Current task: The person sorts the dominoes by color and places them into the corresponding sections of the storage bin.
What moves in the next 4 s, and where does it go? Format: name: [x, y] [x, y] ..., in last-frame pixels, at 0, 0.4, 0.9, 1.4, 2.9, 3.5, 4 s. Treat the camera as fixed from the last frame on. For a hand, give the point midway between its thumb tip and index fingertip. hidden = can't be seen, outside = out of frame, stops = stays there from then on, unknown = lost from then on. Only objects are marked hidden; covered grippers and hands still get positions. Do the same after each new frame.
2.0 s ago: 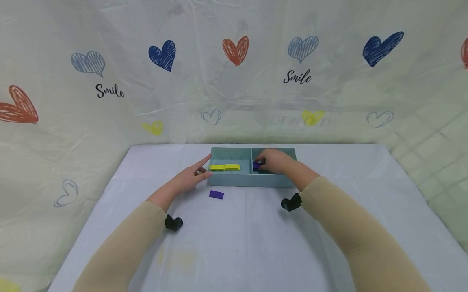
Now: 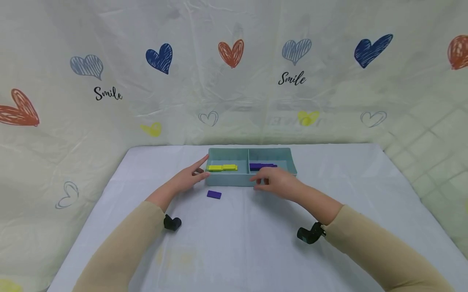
purple domino: [214, 195] [214, 195] [214, 195] [213, 195] [234, 180] [271, 163] [270, 164]
right hand: [258, 188] [246, 192] [230, 194] [223, 197] [242, 184] [279, 166] [278, 166]

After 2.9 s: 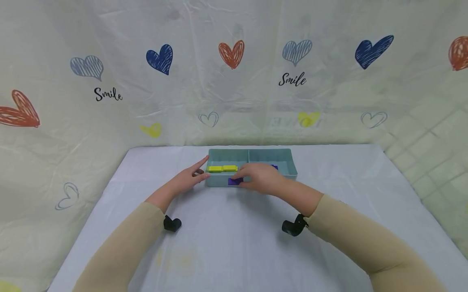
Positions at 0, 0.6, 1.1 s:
purple domino: [235, 181] [271, 164] [270, 164]
right hand: [242, 185] [279, 167] [279, 166]

